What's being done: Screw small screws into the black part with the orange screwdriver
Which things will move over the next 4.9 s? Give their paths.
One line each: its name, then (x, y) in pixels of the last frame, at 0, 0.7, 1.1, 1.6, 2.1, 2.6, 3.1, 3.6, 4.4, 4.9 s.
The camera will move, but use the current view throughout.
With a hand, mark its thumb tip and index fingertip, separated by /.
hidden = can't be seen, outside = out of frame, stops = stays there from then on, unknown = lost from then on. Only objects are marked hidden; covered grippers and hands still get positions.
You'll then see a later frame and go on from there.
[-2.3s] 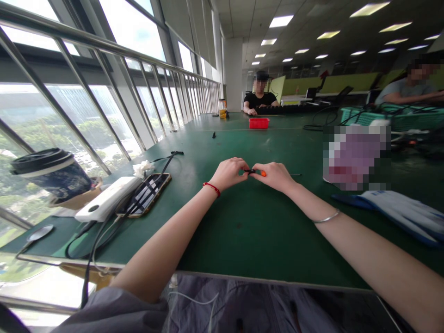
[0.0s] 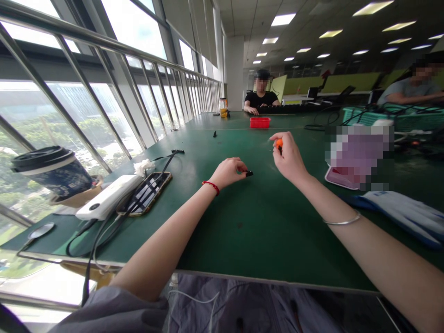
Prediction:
orange screwdriver: (279, 145) (271, 154) (271, 154) (270, 155) (272, 156) (269, 156) (258, 148) (264, 148) (263, 148) (271, 148)
right hand: (276, 149)/(270, 141) (267, 143)/(271, 140) (268, 143)/(273, 143) (266, 145)/(275, 150) (269, 146)/(276, 145) (264, 147)/(270, 144) (251, 130)/(260, 141) (257, 135)/(265, 136) (254, 140)/(260, 141) (267, 155)/(264, 153)

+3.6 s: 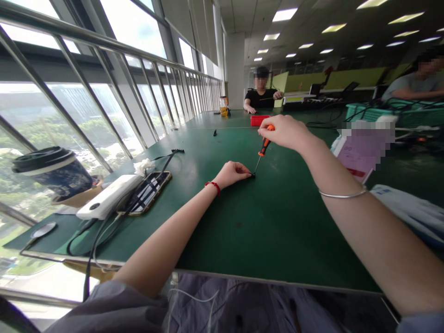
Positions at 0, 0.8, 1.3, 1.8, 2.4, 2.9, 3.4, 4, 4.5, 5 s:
orange screwdriver: (264, 146) (263, 146) (271, 146) (262, 166) (269, 164) (270, 167) stops
small black part: (253, 175) (252, 175) (251, 174) (251, 175) (252, 177) (247, 173) (220, 158) (183, 165) stops
left hand: (251, 176)/(250, 176) (251, 176)/(249, 175) (250, 174)/(249, 174) (252, 172)/(252, 170) (253, 179)/(251, 178) (244, 177)/(245, 176) (221, 162)/(221, 161) (182, 160)/(181, 159) (184, 163)/(181, 164) (184, 164)/(181, 164)
right hand: (256, 133)/(265, 133) (253, 138)/(259, 139) (267, 154)/(264, 151) (257, 173)/(256, 169) (264, 167)/(264, 168) (266, 171)/(265, 171) (266, 173)/(265, 173) stops

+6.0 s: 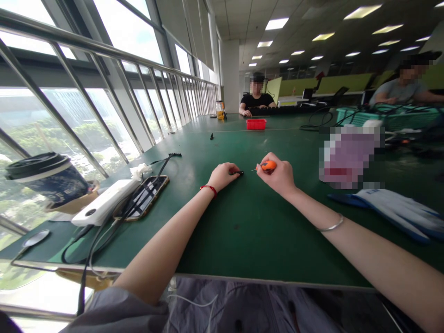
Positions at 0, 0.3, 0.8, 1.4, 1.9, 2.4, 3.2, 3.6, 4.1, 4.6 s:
right hand: (257, 166)/(264, 169) (256, 165)/(263, 168) (255, 165)/(263, 169) (253, 167)/(259, 171) (255, 163)/(263, 163) (259, 155)/(263, 161) (261, 154)/(264, 162) (259, 156)/(266, 157) (257, 159)/(263, 156) (252, 166)/(254, 169)

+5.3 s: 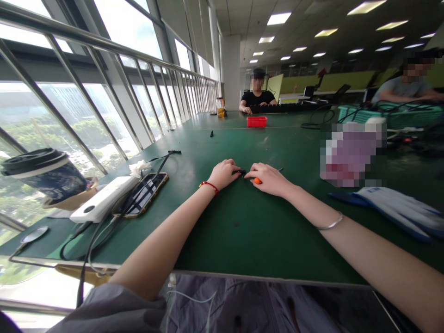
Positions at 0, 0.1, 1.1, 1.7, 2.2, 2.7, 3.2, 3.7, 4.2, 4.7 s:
orange screwdriver: (262, 179) (261, 179) (258, 176) (258, 176) (258, 177) (257, 177) (266, 170) (263, 173) stops
right hand: (252, 180)/(245, 179) (252, 179)/(243, 177) (248, 178)/(247, 180) (249, 179)/(247, 180) (248, 180)/(247, 180) (248, 180)/(247, 181) (260, 171)/(256, 171) (257, 173)/(253, 173) (257, 174)/(252, 174) (258, 176)/(249, 174)

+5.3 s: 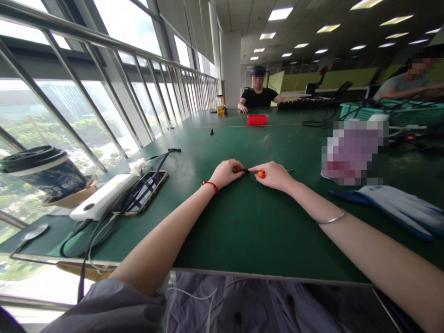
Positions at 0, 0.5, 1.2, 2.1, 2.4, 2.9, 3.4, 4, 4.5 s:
orange screwdriver: (265, 173) (265, 174) (266, 174) (265, 174) (265, 169) (274, 148) (268, 158) (267, 159) (267, 154)
right hand: (258, 176)/(249, 171) (258, 176)/(249, 171) (259, 177)/(249, 169) (258, 176)/(249, 171) (259, 167)/(253, 162) (267, 148)/(268, 150) (265, 155)/(267, 160) (266, 149)/(265, 162) (270, 145)/(271, 152)

